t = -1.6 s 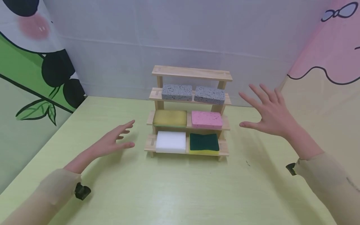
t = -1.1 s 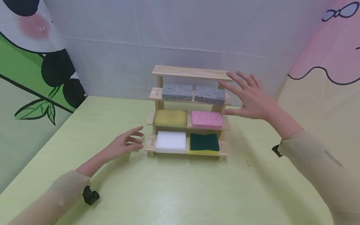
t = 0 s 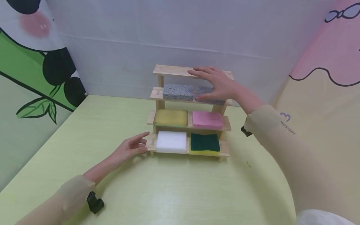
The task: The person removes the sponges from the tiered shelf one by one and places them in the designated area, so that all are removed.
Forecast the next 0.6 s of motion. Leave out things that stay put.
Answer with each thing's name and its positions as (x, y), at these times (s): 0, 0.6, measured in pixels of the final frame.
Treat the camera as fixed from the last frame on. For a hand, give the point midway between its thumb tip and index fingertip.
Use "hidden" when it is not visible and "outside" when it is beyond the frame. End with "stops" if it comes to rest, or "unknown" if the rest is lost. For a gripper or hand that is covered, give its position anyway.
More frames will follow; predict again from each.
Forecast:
right hand: (188, 86) (173, 90)

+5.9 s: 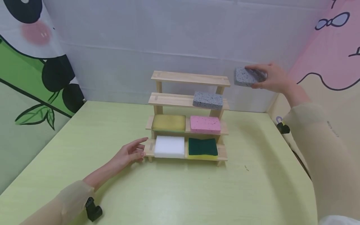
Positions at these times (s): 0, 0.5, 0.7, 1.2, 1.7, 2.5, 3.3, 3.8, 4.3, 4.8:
gray speckled sponge: (250, 77) (250, 90) (248, 94) (245, 103) (243, 114) (237, 127) (238, 130) stops
right hand: (242, 77) (242, 90) (241, 95) (239, 104) (236, 115) (230, 126) (227, 128) (227, 128) (229, 123) (240, 95)

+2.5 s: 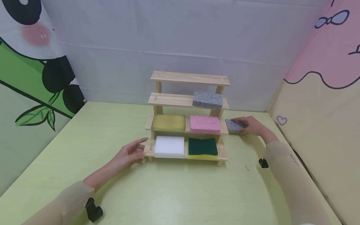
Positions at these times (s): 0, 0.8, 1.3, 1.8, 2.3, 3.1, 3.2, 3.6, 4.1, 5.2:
right hand: (230, 126) (227, 128) (227, 127) (229, 122) (239, 94) (227, 78) (223, 78) (212, 83) (204, 91) (199, 99)

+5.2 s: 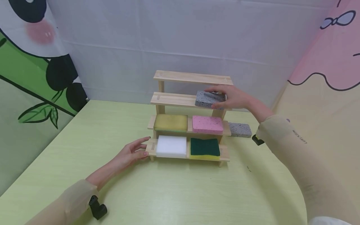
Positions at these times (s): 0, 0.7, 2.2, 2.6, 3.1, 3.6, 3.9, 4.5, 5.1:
gray speckled sponge: (210, 99) (210, 99) (220, 93) (227, 91) (234, 89) (249, 86) (256, 87) (267, 91) (270, 105)
right hand: (202, 99) (203, 101) (214, 96) (220, 92) (228, 90) (240, 87) (247, 87) (259, 91) (262, 105)

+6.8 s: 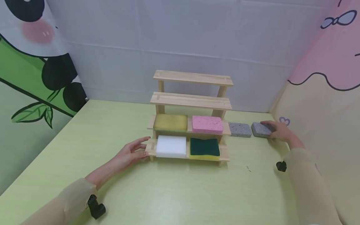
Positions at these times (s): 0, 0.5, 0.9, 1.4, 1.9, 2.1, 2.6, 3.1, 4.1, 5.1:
right hand: (259, 130) (255, 131) (255, 130) (255, 130) (255, 130) (254, 130) (261, 121) (265, 106) (247, 84) (194, 91)

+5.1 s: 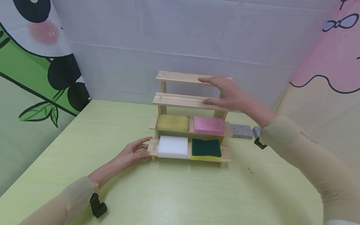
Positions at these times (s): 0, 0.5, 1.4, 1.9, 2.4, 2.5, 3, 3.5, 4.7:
yellow sponge: (173, 123) (173, 123) (173, 123) (173, 123) (172, 123) (172, 123) (171, 122) (173, 118) (193, 107)
right hand: (196, 92) (180, 102) (168, 118) (167, 122) (167, 124) (167, 125) (166, 124) (168, 119) (189, 109)

